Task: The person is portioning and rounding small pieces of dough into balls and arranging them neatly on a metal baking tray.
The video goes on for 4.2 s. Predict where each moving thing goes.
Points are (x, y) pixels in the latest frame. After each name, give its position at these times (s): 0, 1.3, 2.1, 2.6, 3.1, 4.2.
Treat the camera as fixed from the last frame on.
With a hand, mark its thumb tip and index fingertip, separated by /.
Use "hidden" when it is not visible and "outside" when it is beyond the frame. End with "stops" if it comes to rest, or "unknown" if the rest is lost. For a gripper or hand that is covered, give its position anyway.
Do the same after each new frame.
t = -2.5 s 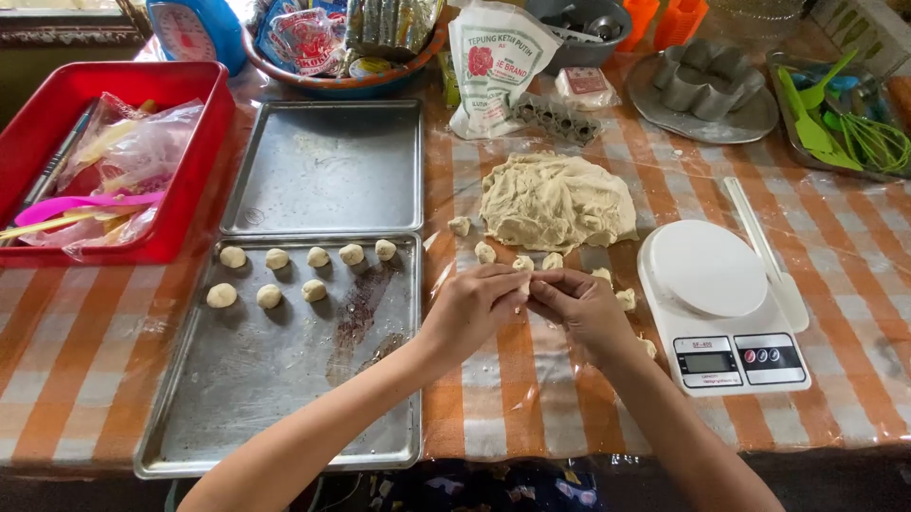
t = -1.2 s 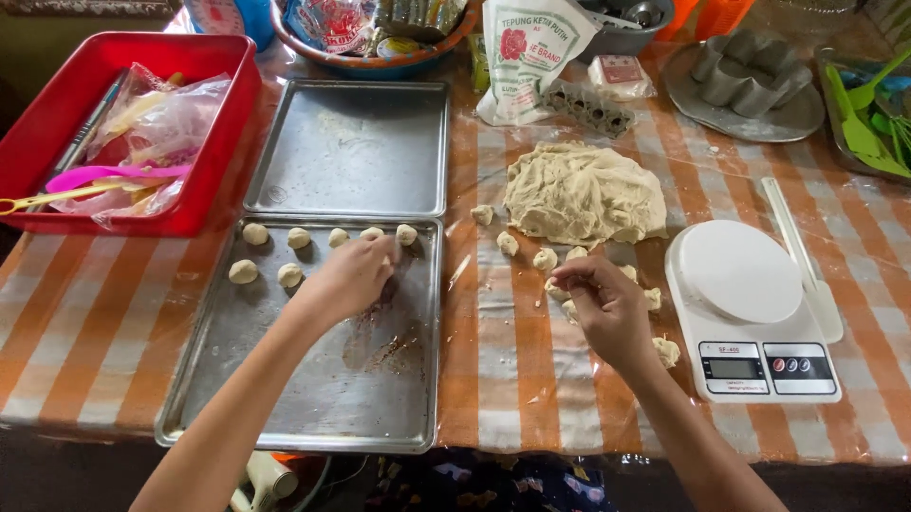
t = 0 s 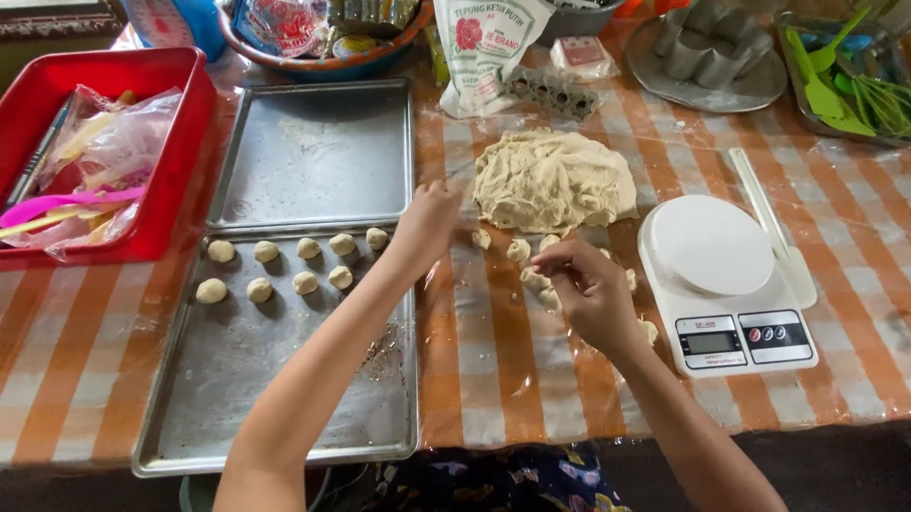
left hand: (448, 222)/(456, 214) (458, 336)/(463, 306) (458, 331)/(465, 307) (460, 330)/(465, 305) (462, 331)/(467, 308) (461, 332)/(467, 281)
right hand: (550, 263)/(534, 260) (491, 322)/(473, 299) (502, 337)/(479, 303) (483, 317)/(468, 289) (500, 314)/(486, 290) (488, 320)/(489, 306)

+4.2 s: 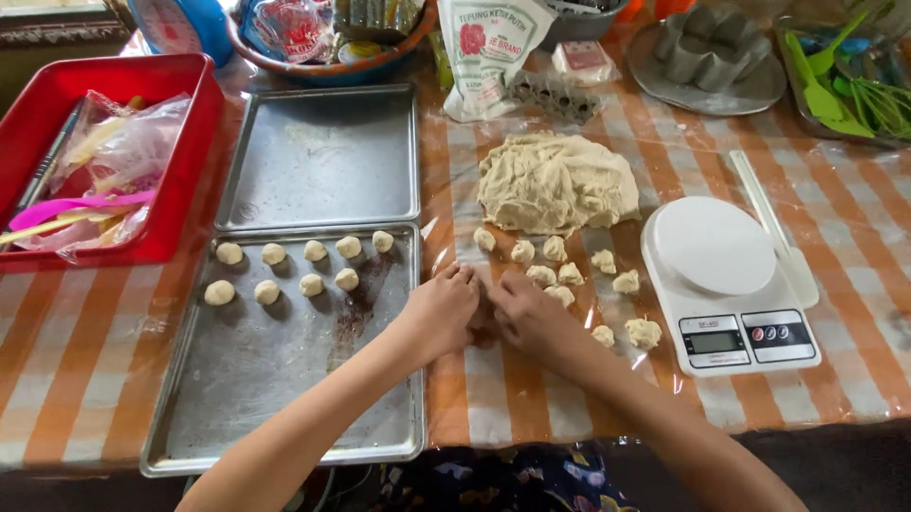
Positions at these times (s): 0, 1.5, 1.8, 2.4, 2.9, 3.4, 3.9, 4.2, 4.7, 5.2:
left hand: (468, 332)/(473, 282) (459, 297)/(472, 279) (457, 319)/(476, 291) (477, 333)/(492, 301) (487, 305)/(518, 275) (389, 289)/(395, 277) (397, 286)/(396, 281) (402, 285)/(401, 276) (400, 288)/(401, 282) (485, 274)/(502, 260)
right hand: (494, 320)/(495, 306) (500, 334)/(498, 333) (515, 343)/(491, 326) (520, 288)/(510, 288) (504, 300)/(512, 265) (505, 327)/(495, 321) (498, 320)/(477, 301) (488, 326)/(473, 297) (505, 332)/(486, 312) (494, 341)/(483, 338)

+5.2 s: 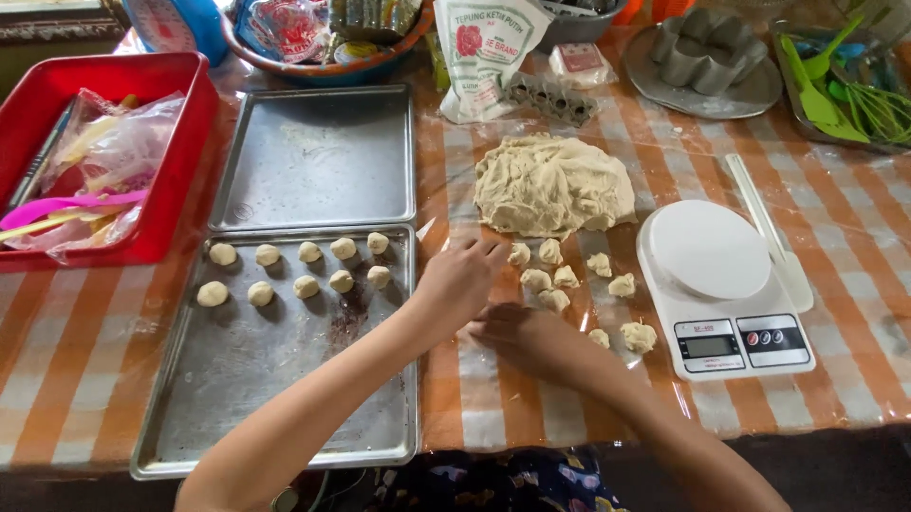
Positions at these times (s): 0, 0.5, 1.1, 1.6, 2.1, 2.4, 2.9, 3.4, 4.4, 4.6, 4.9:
small dough ball: hidden hidden hidden (498, 308) (385, 322) (318, 330) (204, 344) stops
small dough ball: (520, 255) (507, 256) (486, 266) (479, 264) hidden hidden hidden hidden hidden hidden (510, 309)
left hand: (479, 275)/(497, 261) (496, 271)/(506, 244) (474, 280)/(494, 255) (469, 327)/(479, 297) (487, 349)/(491, 322) (422, 326)/(439, 312) (218, 350)/(214, 334) (221, 348)/(215, 325) (238, 334)/(223, 310) (349, 330)/(348, 303) (476, 350)/(475, 331)
right hand: (488, 342)/(478, 339) (514, 312)/(505, 306) (496, 319)/(500, 305) (517, 314)/(506, 302) (493, 301)/(462, 275) (509, 332)/(487, 317) (502, 323)/(489, 297) (492, 341)/(468, 313) (478, 334)/(467, 324) (500, 321)/(484, 301) (505, 323)/(492, 297)

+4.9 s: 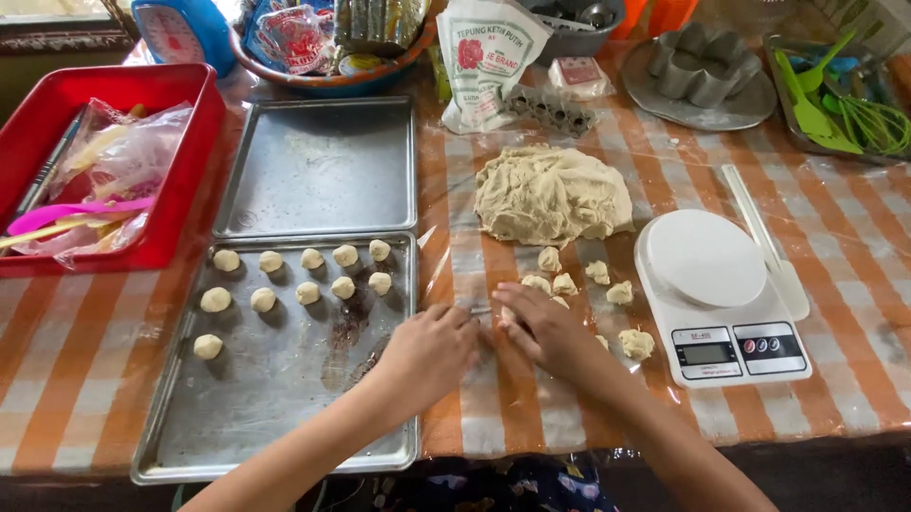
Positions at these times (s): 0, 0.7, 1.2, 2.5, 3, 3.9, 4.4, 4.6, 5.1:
small dough ball: (508, 314) hidden hidden (507, 315) hidden hidden hidden (270, 325) (257, 334)
left hand: (474, 354)/(474, 336) (462, 347)/(464, 343) (462, 345)/(462, 341) (468, 338)/(480, 306) (518, 335)/(523, 308) (531, 301)/(536, 257) (378, 325)/(396, 307) (271, 341)/(285, 320) (266, 345)/(261, 326)
right hand: (503, 327)/(490, 302) (494, 328)/(488, 308) (490, 334)/(476, 325) (519, 335)/(506, 307) (566, 300)/(537, 284) (538, 291)/(561, 265) (519, 304)/(510, 284) (527, 305)/(510, 286) (509, 310)/(498, 309)

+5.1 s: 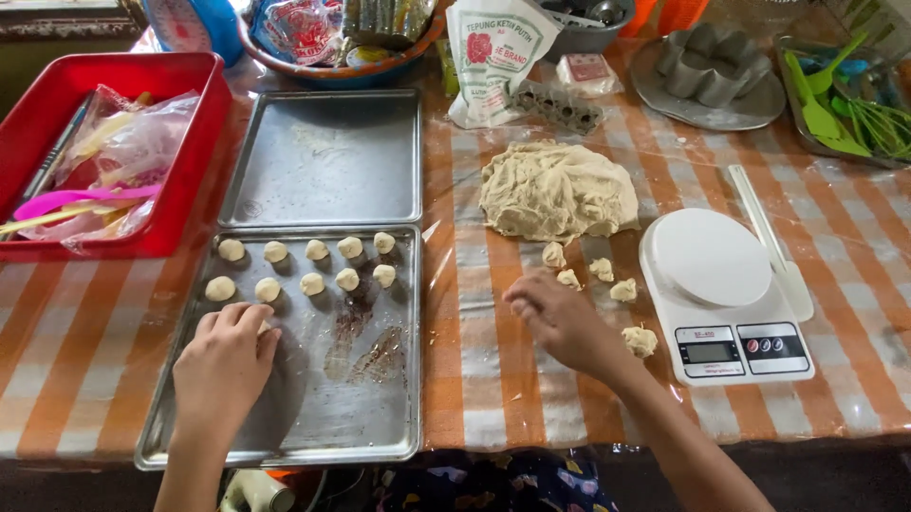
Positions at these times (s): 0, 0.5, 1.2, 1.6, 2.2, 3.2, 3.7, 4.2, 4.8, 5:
left hand: (274, 338)/(269, 318) (482, 412)/(481, 355) (479, 414)/(478, 353) (482, 412)/(477, 355) (482, 413)/(477, 355) (474, 352)/(483, 341) (492, 325)/(508, 322) (306, 324)/(318, 309) (321, 340)/(326, 306) (335, 337)/(332, 300)
right hand: (517, 308)/(505, 307) (492, 318)/(486, 279) (489, 307)/(492, 263) (494, 316)/(495, 269) (491, 295)/(499, 251) (500, 321)/(480, 282) (543, 270)/(541, 245) (545, 263)/(533, 249) (505, 327)/(490, 287) (476, 318)/(476, 262)

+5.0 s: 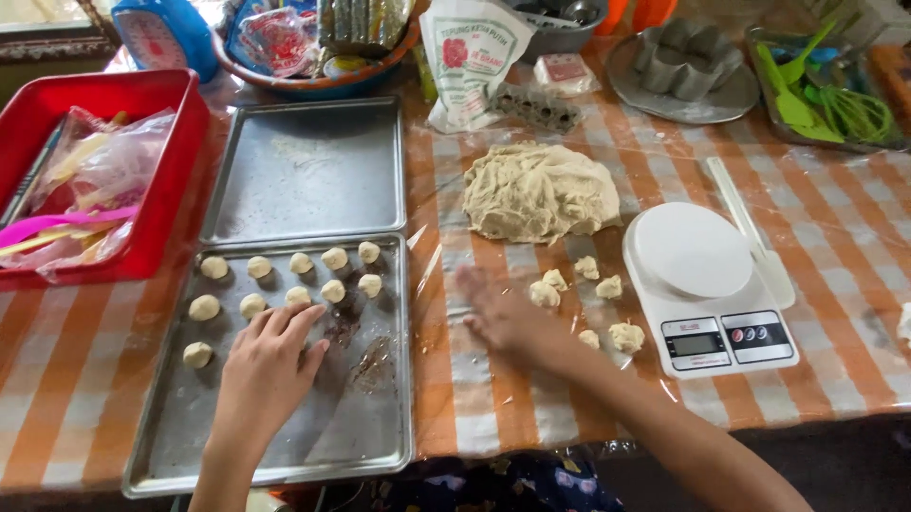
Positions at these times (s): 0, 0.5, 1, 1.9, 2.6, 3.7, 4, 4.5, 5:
left hand: (323, 347)/(319, 310) (451, 381)/(459, 341) (457, 382)/(455, 341) (460, 389)/(456, 335) (460, 382)/(457, 338) (460, 395)/(454, 339) stops
right hand: (463, 321)/(461, 265) (456, 330)/(445, 291) (479, 339)/(454, 294) (485, 332)/(467, 306) (483, 309)/(481, 266) (476, 317)/(456, 301) (508, 306)/(484, 269) (493, 304)/(481, 268) (508, 312)/(495, 292)

